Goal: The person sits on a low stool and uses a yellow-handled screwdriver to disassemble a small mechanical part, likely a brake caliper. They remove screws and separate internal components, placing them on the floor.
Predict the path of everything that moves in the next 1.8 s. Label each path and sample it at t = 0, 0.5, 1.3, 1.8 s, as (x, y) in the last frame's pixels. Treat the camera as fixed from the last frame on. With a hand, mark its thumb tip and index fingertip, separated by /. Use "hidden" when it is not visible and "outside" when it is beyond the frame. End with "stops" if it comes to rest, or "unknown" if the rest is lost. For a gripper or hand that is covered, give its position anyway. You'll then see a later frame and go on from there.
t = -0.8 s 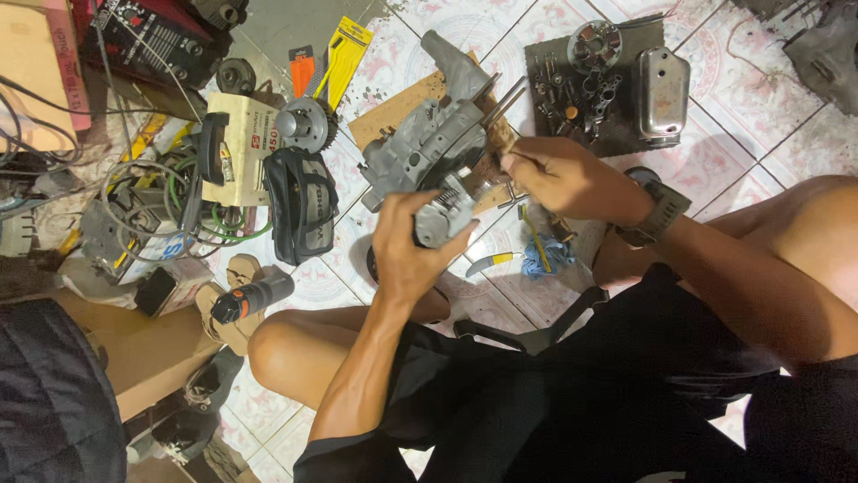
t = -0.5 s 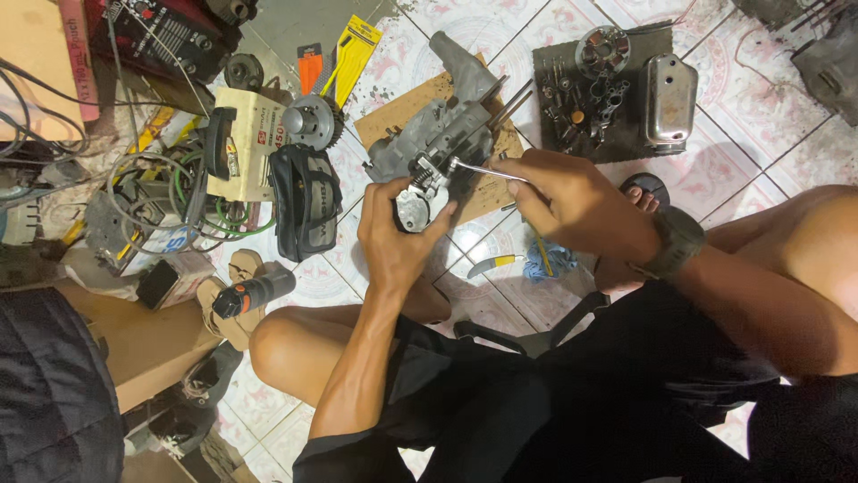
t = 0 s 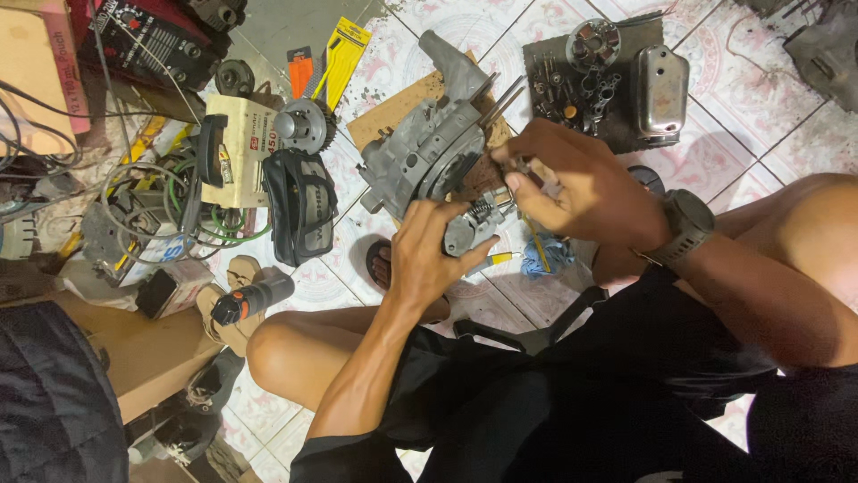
small silver mechanical part with spring: (472, 225) (474, 233) (410, 201) (465, 222)
chrome socket wrench: (520, 176) (516, 176) (492, 182) (519, 179)
left hand: (491, 239)/(466, 208) (498, 245)/(471, 215) (442, 207)/(398, 185) (484, 235)/(457, 206)
right hand: (514, 177)/(502, 157) (512, 164)/(497, 146) (510, 195)/(510, 194) (511, 183)/(493, 160)

